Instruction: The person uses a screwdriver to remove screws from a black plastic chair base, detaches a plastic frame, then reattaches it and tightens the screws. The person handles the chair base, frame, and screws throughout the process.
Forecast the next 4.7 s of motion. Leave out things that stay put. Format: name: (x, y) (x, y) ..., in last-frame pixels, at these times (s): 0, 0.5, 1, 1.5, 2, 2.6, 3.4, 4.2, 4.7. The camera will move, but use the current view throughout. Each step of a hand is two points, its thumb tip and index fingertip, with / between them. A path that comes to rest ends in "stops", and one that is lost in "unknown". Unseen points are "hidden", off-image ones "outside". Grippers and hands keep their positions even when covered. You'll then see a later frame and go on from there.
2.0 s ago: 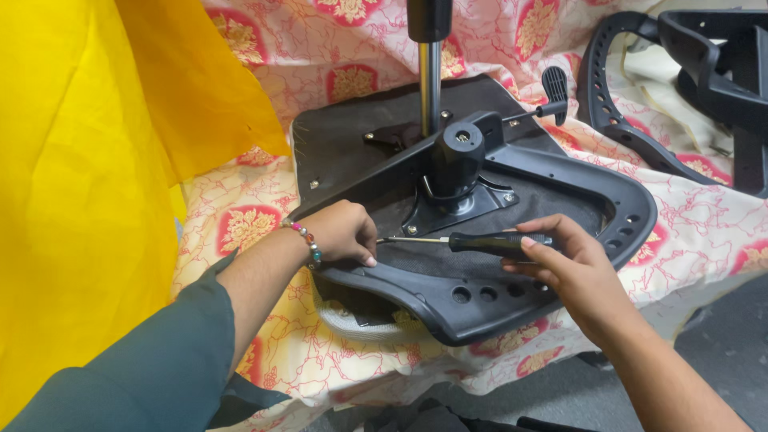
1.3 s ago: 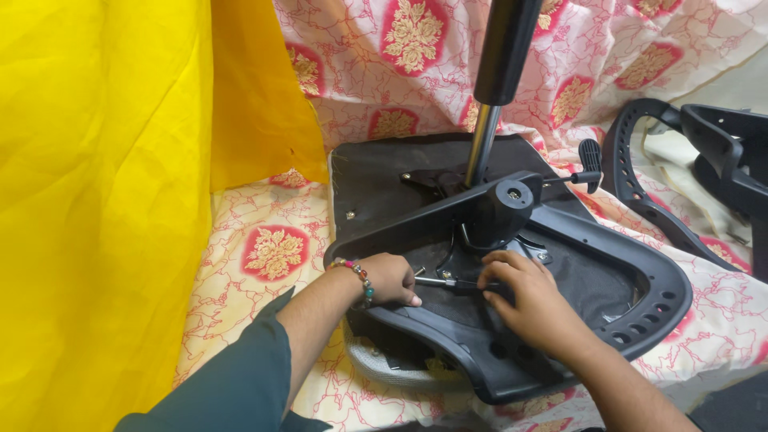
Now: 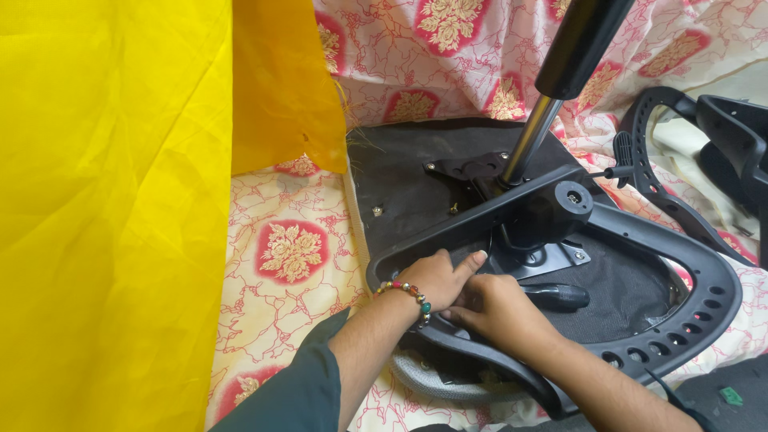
black-handled screwdriver: (533, 295) (533, 295) (533, 295) (533, 295) (518, 295) (531, 286) (553, 289) (545, 286) (532, 279)
left hand: (481, 255)/(444, 272) (482, 256)/(444, 271) (482, 259)/(444, 272) (482, 255)/(443, 267) (471, 256)/(450, 277) (447, 333)/(456, 317) stops
right hand: (449, 317)/(459, 305) (460, 326)/(454, 308) (458, 330)/(460, 310) (463, 328)/(459, 303) (480, 305)/(476, 286) (566, 309)/(569, 277) (574, 291)/(581, 268) (556, 286)/(566, 267) (537, 294)/(550, 260)

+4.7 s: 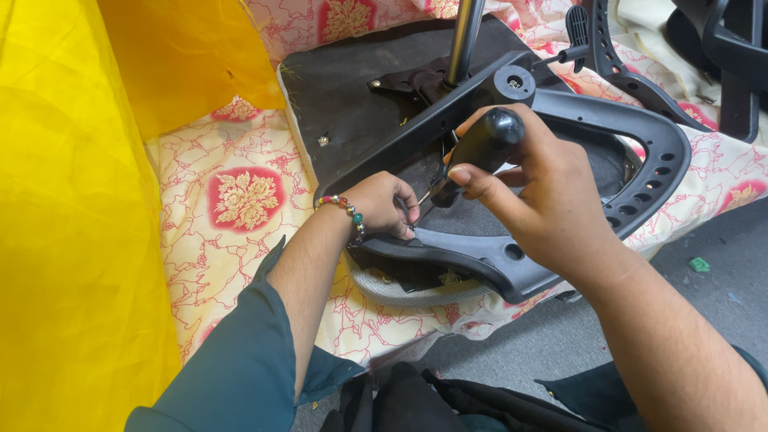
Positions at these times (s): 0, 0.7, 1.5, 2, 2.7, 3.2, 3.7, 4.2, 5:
black-handled screwdriver: (466, 166) (455, 172) (419, 185) (420, 170) (414, 154) (392, 154) (389, 166) (418, 174) (434, 159)
left hand: (409, 240)/(411, 224) (410, 241)/(411, 226) (413, 242)/(412, 227) (414, 243)/(414, 226) (416, 243)/(413, 229) (415, 241)/(411, 223) (421, 237)/(423, 207) (416, 240)/(414, 224) (415, 233)/(413, 219)
right hand: (457, 172)/(469, 135) (444, 186)/(454, 141) (389, 152)/(405, 132) (411, 183)/(410, 166) (402, 176)/(384, 125) (347, 175)/(371, 116) (351, 177)/(367, 142) (410, 170)/(401, 150) (430, 168)/(424, 126)

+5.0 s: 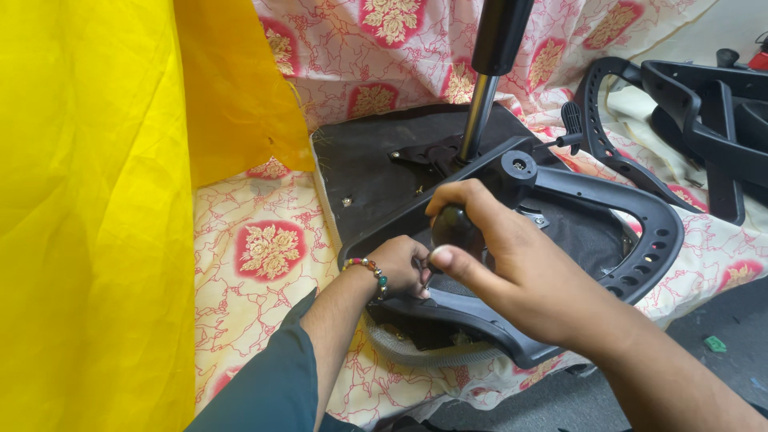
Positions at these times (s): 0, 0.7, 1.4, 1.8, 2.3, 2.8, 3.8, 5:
black-handled screwdriver: (449, 238) (569, 252) (538, 268) (587, 261) (619, 271) (664, 254) (681, 244) (433, 251)
black plastic armrest frame with holes: (526, 338) (526, 338) (526, 338) (526, 338) (526, 338) (526, 338) (526, 338) (510, 333)
left hand: (423, 296)/(422, 282) (424, 306)/(420, 292) (413, 311)/(426, 295) (426, 290)/(426, 279) (433, 279)/(431, 272) (496, 197)/(488, 191) (502, 169)/(504, 164) (353, 237)/(361, 260)
right hand: (447, 246)/(443, 212) (652, 221)/(652, 218) (587, 266)/(590, 244) (670, 256)/(651, 255) (710, 271)/(690, 271) outside/(740, 262) outside/(752, 247) (447, 255)/(458, 220)

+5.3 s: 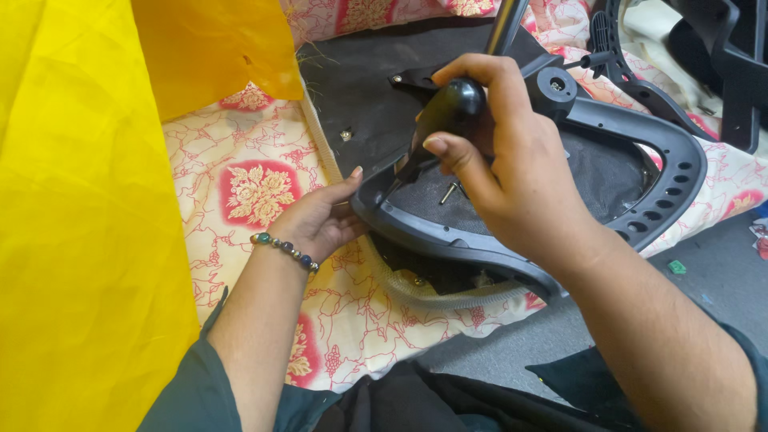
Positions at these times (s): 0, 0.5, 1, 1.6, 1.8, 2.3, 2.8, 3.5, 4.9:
black-handled screwdriver: (430, 138) (344, 117) (328, 105) (317, 119) (309, 123) (319, 120) (329, 127) (327, 157) (326, 124)
black plastic armrest frame with holes: (535, 266) (547, 264) (547, 264) (543, 265) (543, 264) (542, 257) (539, 256) (532, 248) (551, 264)
left hand: (356, 172)/(367, 182) (342, 163)/(366, 178) (340, 164)/(359, 179) (340, 167)/(357, 180) (338, 169)/(354, 181) (344, 168)/(357, 179) (347, 167)/(358, 180) (348, 171)/(360, 182) (354, 171)/(368, 182)
right hand: (432, 138)/(455, 76) (335, 123)/(328, 50) (314, 93)/(289, 37) (311, 120)/(267, 58) (288, 123)/(268, 69) (292, 122)/(287, 93) (274, 97)/(300, 60) (261, 155)/(244, 125) (314, 57)/(284, 84)

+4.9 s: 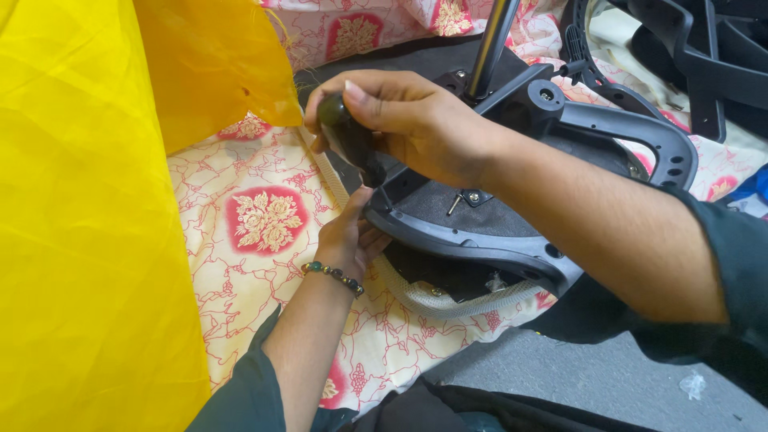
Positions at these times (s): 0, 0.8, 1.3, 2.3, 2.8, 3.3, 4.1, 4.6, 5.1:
black-handled screwdriver: (356, 150) (343, 155) (341, 151) (333, 145) (345, 136) (453, 88) (734, 126) outside outside
black plastic armrest frame with holes: (562, 263) (571, 241) (572, 241) (570, 240) (570, 241) (556, 255) (570, 263) (566, 262) (570, 251)
left hand: (366, 190)/(378, 199) (365, 192)/(377, 201) (365, 193)/(376, 202) (363, 190)/(376, 202) (369, 188)/(376, 203) (382, 187)/(376, 178) (394, 212)/(403, 206) (395, 208)/(398, 203) (449, 148)/(446, 140)
right hand: (346, 91)/(314, 117) (317, 82)/(296, 112) (328, 62)/(299, 128) (324, 98)/(296, 125) (310, 138)/(303, 112) (460, 19)/(449, 42) outside/(734, 110) outside outside

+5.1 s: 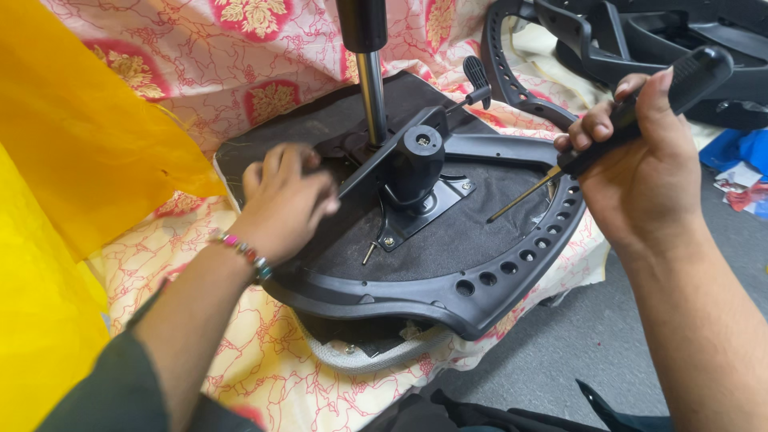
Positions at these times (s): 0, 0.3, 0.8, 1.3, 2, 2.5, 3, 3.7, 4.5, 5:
black-handled screwdriver: (606, 138) (608, 140) (636, 124) (604, 126) (454, 218) (455, 212) (455, 212) hidden hidden hidden
black plastic armrest frame with holes: (480, 296) (480, 296) (480, 296) (480, 296) (469, 295) (471, 300) (483, 270) (666, 194) (716, 85) (747, 39)
left hand: (333, 208)/(330, 200) (424, 123)/(417, 117) (412, 129)/(407, 125) (377, 118)/(374, 123) (338, 197)/(317, 181) (353, 190)/(333, 188) (346, 150)/(323, 150) (602, 14)/(568, 5) outside outside
right hand: (676, 83)/(626, 112) (648, 90)/(612, 110) (657, 81)/(626, 99) (606, 108)/(604, 95) (488, 185)/(478, 219) (557, 225)/(549, 244) (554, 192)/(551, 200) outside outside outside

